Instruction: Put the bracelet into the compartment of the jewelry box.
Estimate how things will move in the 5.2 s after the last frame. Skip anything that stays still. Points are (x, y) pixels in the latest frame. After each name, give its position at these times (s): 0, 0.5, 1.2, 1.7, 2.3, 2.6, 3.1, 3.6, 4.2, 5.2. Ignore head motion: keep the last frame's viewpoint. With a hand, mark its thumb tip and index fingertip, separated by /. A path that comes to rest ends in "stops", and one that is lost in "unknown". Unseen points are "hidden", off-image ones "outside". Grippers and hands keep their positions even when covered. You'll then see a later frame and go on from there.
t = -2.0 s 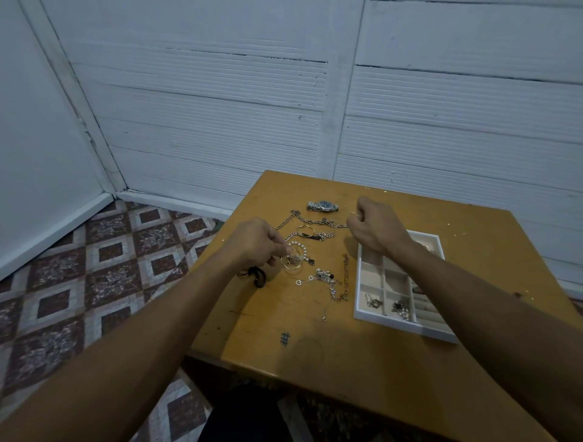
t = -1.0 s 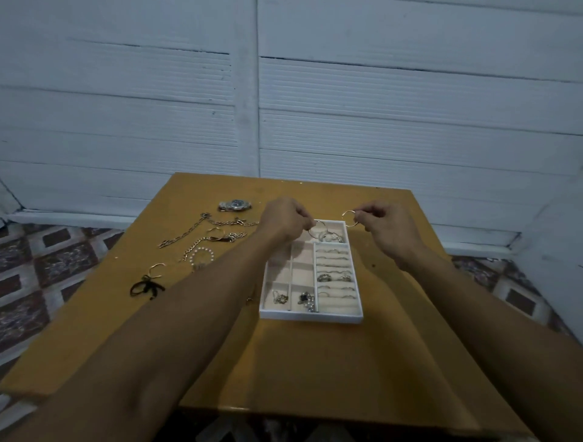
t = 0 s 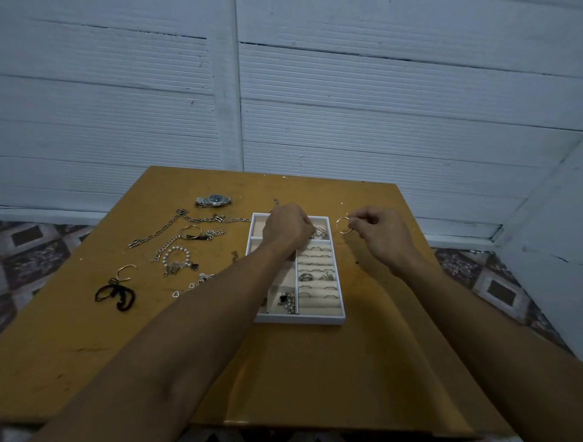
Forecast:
small gold open hoop: (344, 224) (323, 221) (312, 233) hidden hidden hidden hidden hidden hidden hidden
small gold open hoop: (127, 272) (127, 272) (127, 272) (127, 272) (126, 273) (128, 273) (127, 273) (92, 271) (85, 276) (174, 253)
large gold open hoop: (191, 232) (191, 232) (191, 232) (191, 232) (191, 232) (191, 232) (191, 232) (187, 233) (187, 232) (246, 202)
left hand: (311, 226)/(311, 227) (290, 214)/(290, 216) (252, 222)/(253, 225) (219, 236)/(223, 238) (133, 273)/(117, 266) (133, 277)/(119, 268) (125, 273)/(123, 267) (86, 264)/(90, 262) (77, 269)/(81, 267) (174, 243)/(177, 241)
right hand: (352, 216)/(348, 216) (333, 210)/(327, 213) (319, 226)/(316, 226) (307, 225)/(300, 222) (239, 244)/(232, 237) (236, 252)/(228, 244) (224, 243)/(218, 239) (187, 234)/(189, 226) (186, 229)/(189, 235) (252, 190)/(251, 195)

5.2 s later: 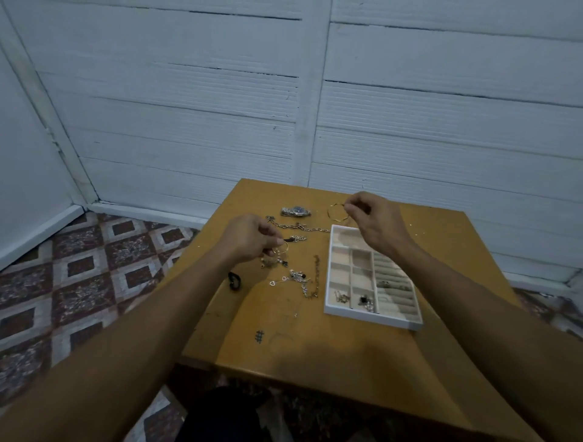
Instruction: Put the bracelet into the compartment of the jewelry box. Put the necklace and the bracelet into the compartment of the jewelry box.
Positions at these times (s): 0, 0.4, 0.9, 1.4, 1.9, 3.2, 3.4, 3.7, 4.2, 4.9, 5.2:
small gold open hoop: (281, 248) (362, 240) (394, 247) (397, 249) (386, 248) hidden hidden hidden hidden hidden hidden
large gold open hoop: (338, 213) (402, 227) (422, 246) (419, 248) (404, 237) (385, 247) (381, 246) hidden hidden hidden hidden
left hand: (281, 240)/(282, 239) (364, 230)/(362, 231) (387, 238)/(389, 242) (388, 240)/(390, 243) (369, 230)/(368, 231) (289, 238)/(290, 237) (281, 243)/(284, 245) (276, 259)/(278, 261) (282, 291)/(287, 290) (299, 264)/(307, 263) (283, 257)/(311, 267)
right hand: (347, 204)/(345, 208) (415, 219)/(411, 227) (437, 236)/(431, 241) (432, 239)/(426, 242) (415, 228)/(410, 234) (396, 241)/(392, 243) (390, 237)/(384, 241) (347, 247)/(341, 246) (309, 288)/(309, 285) (322, 242)/(324, 246) (317, 236)/(318, 238)

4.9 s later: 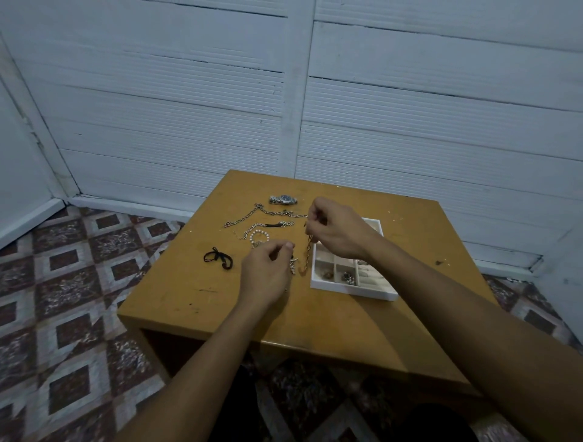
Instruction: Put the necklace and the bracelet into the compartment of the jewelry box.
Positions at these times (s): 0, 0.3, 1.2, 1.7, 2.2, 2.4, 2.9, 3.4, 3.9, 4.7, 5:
gold link chain bracelet: (308, 255) (303, 254) (298, 289) (307, 296) (300, 278) (301, 270) (314, 252) (325, 254) stops
left hand: (287, 241)/(294, 241) (273, 235)/(298, 244) (279, 265)/(309, 264) (289, 269)/(320, 269) (292, 251)/(312, 258) (297, 241)/(314, 255) (312, 222)/(321, 246) (316, 219)/(324, 245) (254, 231)/(263, 240) (245, 233)/(247, 233) (241, 235)/(243, 234)
right hand: (308, 221)/(310, 224) (303, 212)/(304, 214) (302, 283)/(287, 278) (304, 281)/(298, 278) (350, 237)/(345, 235) (355, 246)/(349, 243) (358, 251)/(352, 251) (354, 248)/(346, 248) (327, 244)/(318, 240) (263, 230)/(267, 233) (262, 233)/(270, 236)

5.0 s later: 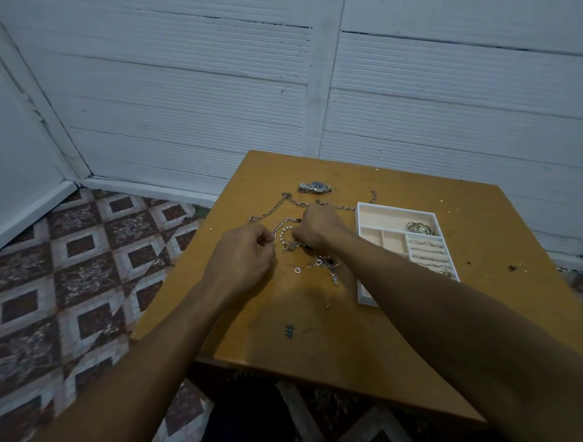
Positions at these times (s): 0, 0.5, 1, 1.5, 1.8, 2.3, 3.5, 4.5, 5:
pearl bead bracelet: (290, 237) (295, 218) (313, 248) (362, 298) (376, 301) (371, 312) (384, 303) (408, 293) (408, 292)
left hand: (273, 238)/(274, 236) (269, 224)/(274, 220) (290, 210)/(317, 221) (336, 266)/(386, 282) (344, 276)/(390, 289) (349, 274)/(391, 282) (375, 274)/(404, 289) (403, 249)/(404, 277) (354, 259)/(360, 261)
right hand: (294, 231)/(304, 235) (299, 202)/(300, 206) (320, 217)/(318, 220) (378, 269)/(368, 263) (389, 271)/(381, 269) (391, 318)/(378, 318) (424, 273)/(414, 276) (439, 266)/(432, 272) (409, 267)/(404, 275)

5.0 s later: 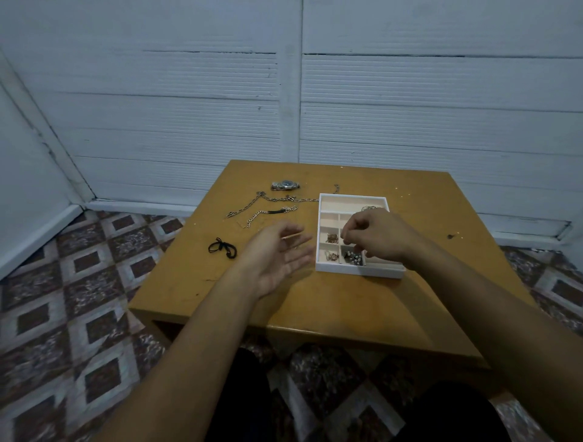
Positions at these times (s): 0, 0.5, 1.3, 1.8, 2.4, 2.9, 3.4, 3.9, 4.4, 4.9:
black cord bracelet: (222, 248) (222, 248) (220, 250) (266, 228) (356, 212) (348, 221) stops
left hand: (297, 227)/(304, 230) (205, 239)/(213, 242) (205, 246)/(210, 243) (245, 235)/(247, 222) (334, 211)/(334, 208) (334, 209)/(340, 203) (328, 212)/(331, 208) (328, 223)/(329, 210) (275, 226)/(278, 217) (262, 237)/(265, 231)
right hand: (347, 233)/(343, 240) (298, 241)/(293, 244) (233, 248)/(235, 246) (281, 226)/(283, 223) (371, 208)/(371, 208) (358, 215)/(353, 217) (345, 217)/(345, 221) (357, 222)/(342, 220) (322, 225)/(315, 219) (286, 247)/(297, 241)

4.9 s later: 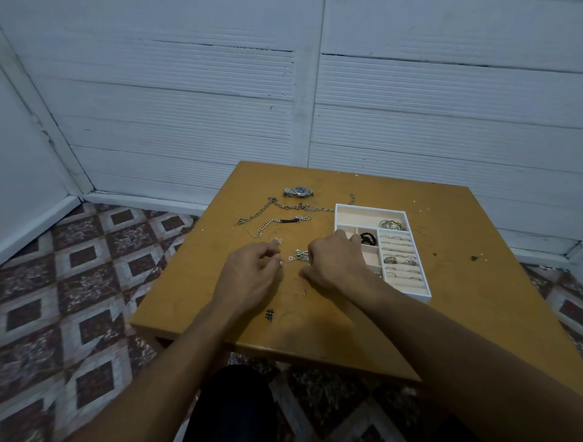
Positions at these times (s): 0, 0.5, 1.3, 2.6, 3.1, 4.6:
silver chain bracelet: (311, 263) (310, 259) (308, 211) (332, 250) (343, 263) (353, 256)
left hand: (278, 252)/(280, 244) (280, 248)/(284, 241) (295, 231)/(309, 233) (313, 257)/(340, 256) (325, 267)/(352, 270) (363, 230)/(363, 245)
right hand: (302, 262)/(312, 255) (316, 250)/(314, 251) (311, 206)/(305, 216) (331, 238)/(329, 249) (335, 252)/(338, 256) (392, 234)/(383, 238)

